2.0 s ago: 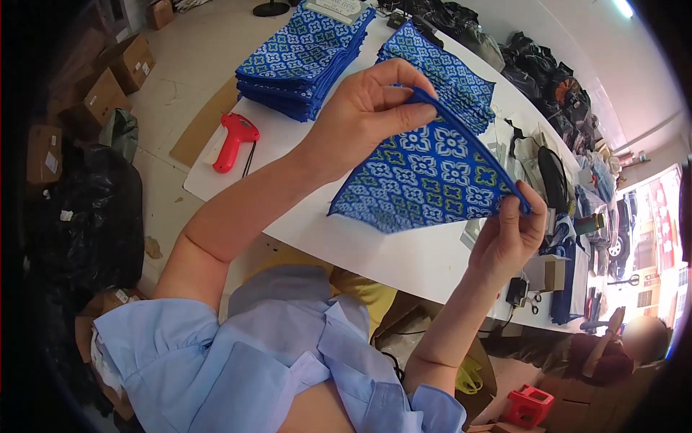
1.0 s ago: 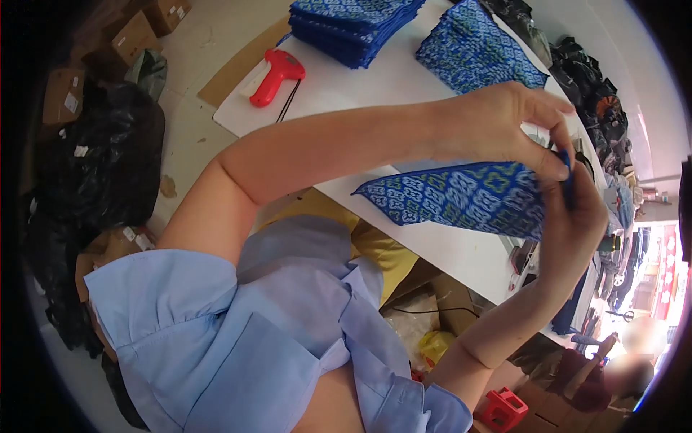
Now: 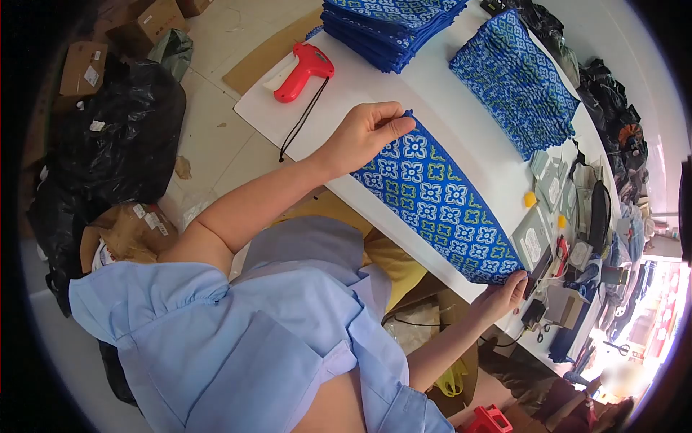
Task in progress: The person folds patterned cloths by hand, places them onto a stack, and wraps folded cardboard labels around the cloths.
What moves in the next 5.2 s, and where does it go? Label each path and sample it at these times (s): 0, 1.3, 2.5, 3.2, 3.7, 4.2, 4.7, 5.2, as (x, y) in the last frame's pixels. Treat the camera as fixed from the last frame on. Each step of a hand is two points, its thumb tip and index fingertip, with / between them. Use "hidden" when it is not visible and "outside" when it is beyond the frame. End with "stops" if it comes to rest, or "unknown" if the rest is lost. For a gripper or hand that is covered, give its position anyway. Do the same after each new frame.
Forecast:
blue patterned cloth: (438, 204) (434, 204) (436, 209) (430, 214) (430, 214) (560, 62) (543, 71) (533, 74)
left hand: (414, 127)/(404, 142) (393, 197)/(403, 163) (394, 155)/(382, 135) (397, 152)/(393, 151) (395, 153)/(388, 150) (529, 5)/outside (513, 13)/(511, 5) (530, 75)/(530, 61)
right hand: (525, 272)/(517, 264) (496, 227)/(511, 230) (472, 247)/(473, 243) (486, 252)/(487, 253) (486, 253)/(484, 260) (605, 119)/(602, 128) (581, 101)/(590, 107) (541, 90)/(551, 85)

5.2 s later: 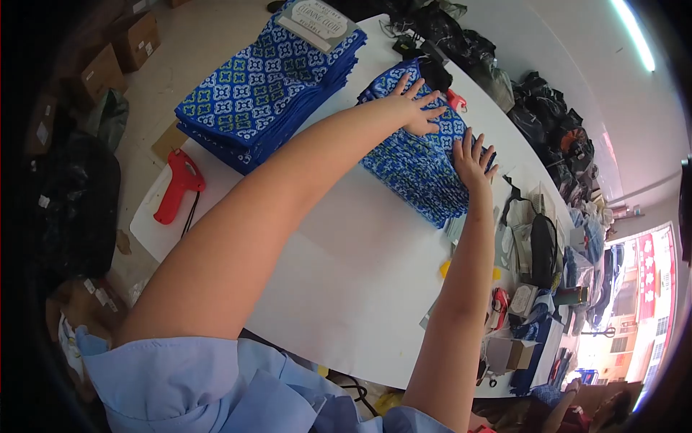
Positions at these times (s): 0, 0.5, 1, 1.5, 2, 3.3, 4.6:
left hand: (436, 131)/(439, 110) (446, 129)/(447, 107) (420, 141)/(423, 120) (403, 148)/(406, 124) unknown
right hand: (454, 142)/(467, 131) (472, 138)/(479, 127) (466, 186)/(470, 171) (476, 225)/(486, 215) (382, 268)/(391, 258) stops

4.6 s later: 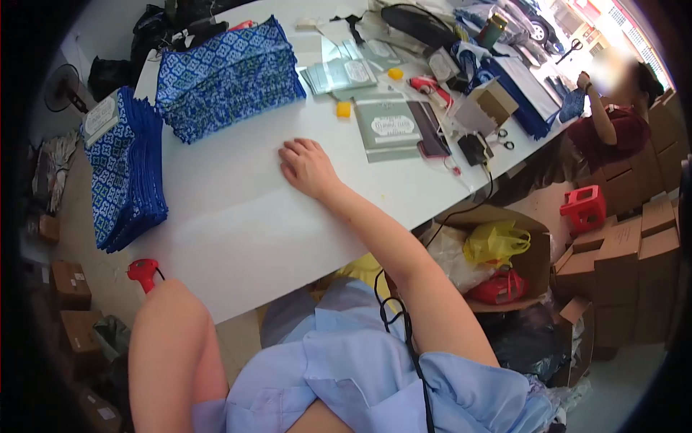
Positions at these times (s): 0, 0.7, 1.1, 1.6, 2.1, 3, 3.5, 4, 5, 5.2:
right hand: (286, 165)/(285, 152) (285, 165)/(282, 153) (286, 165)/(284, 151) outside (530, 35)/outside unknown

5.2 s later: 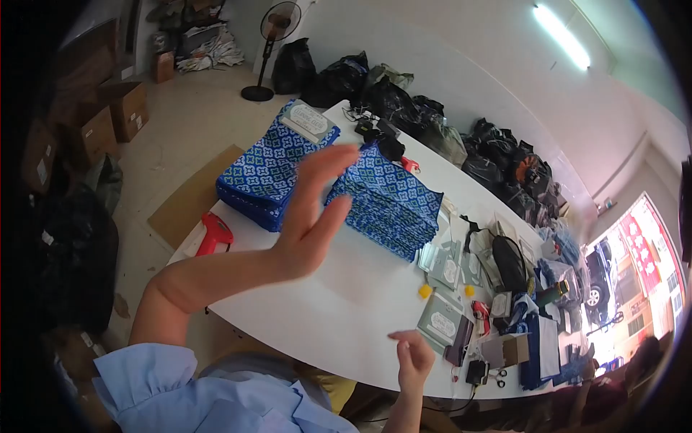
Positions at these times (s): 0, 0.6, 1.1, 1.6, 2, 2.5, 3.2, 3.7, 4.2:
bundle of folded blue patterned cloths: hidden (392, 189) (391, 189) (393, 189) (397, 248) (343, 298) (336, 296) stops
left hand: (342, 206)/(346, 159) (355, 168)/(336, 170) (352, 163)/(343, 174) (378, 165)/(380, 193) (386, 218)/(392, 221) (345, 257)/(336, 260) (349, 276)/(342, 245) (346, 270)/(341, 241) (342, 267)/(336, 239)
right hand: (398, 343)/(395, 337) (419, 238)/(432, 209) (433, 217)/(434, 218) (439, 206)/(440, 199) (383, 305)/(385, 285) (280, 332)/(290, 306) (296, 338)/(304, 309) (318, 313)/(330, 289) (314, 320)/(325, 294)

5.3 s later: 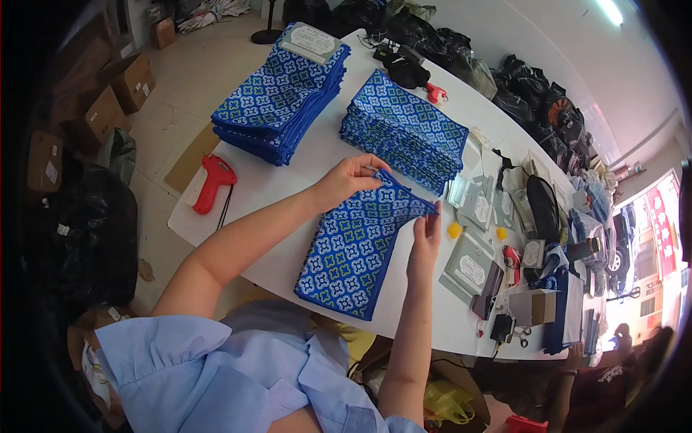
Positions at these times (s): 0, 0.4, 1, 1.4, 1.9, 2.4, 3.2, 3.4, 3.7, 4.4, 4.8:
gray-green cardboard label: hidden hidden (478, 204) (477, 199) (477, 202) (471, 214) (443, 307) (445, 305) (442, 303) (446, 318) (448, 325)
left hand: (380, 183)/(388, 173) (378, 175)/(385, 171) (369, 229)/(372, 199) (368, 230)/(372, 202) (370, 230)/(372, 202) (428, 217)/(426, 200) (427, 298)/(430, 283) (438, 278)/(429, 278) (437, 271)/(421, 280) (444, 277)/(421, 291) (454, 283)/(442, 302)
right hand: (416, 217)/(435, 201) (424, 203)/(426, 193) (387, 217)/(399, 198) (453, 207)/(470, 188) (457, 200)/(464, 191) (455, 238)/(468, 220) (438, 312)/(465, 304) (438, 308)/(466, 306) (436, 307)/(464, 304) (485, 331)/(463, 315) (474, 305)/(446, 309)

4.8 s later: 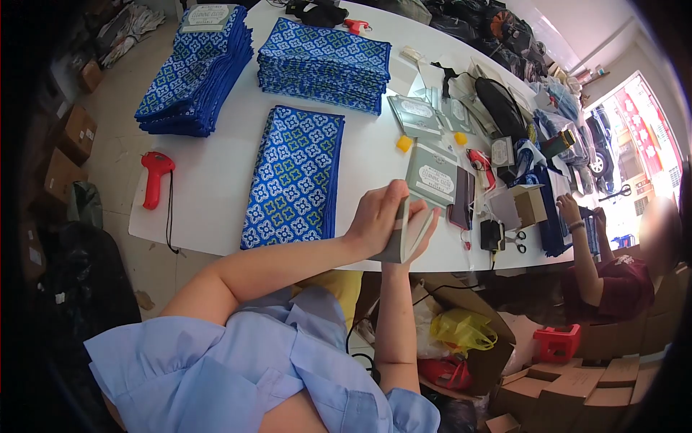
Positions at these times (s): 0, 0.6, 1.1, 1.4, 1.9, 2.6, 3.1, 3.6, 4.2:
bundle of folded blue patterned cloths: (293, 179) (293, 179) (293, 179) (293, 179) (293, 179) (293, 179) (293, 179) (293, 179) (307, 206)
gray-green cardboard label: (404, 233) (394, 239) (402, 239) (432, 231) (370, 218) (389, 236) (380, 228) (207, 169) (238, 139)
left hand: (400, 184)/(400, 214) (398, 189)/(412, 179) (392, 188)/(393, 171) (375, 188)/(387, 210) (378, 186)/(399, 190) (359, 215)/(380, 190) (369, 218)/(369, 200) (216, 169)/(217, 154) (215, 129)/(210, 119)
right hand: (439, 209)/(408, 221) (431, 214)/(394, 197) (447, 214)/(406, 206) (485, 226)/(443, 203) (422, 232)/(426, 175) (410, 239)/(411, 225) (388, 239)/(412, 227) (289, 221)/(296, 183) (285, 121)/(292, 113)

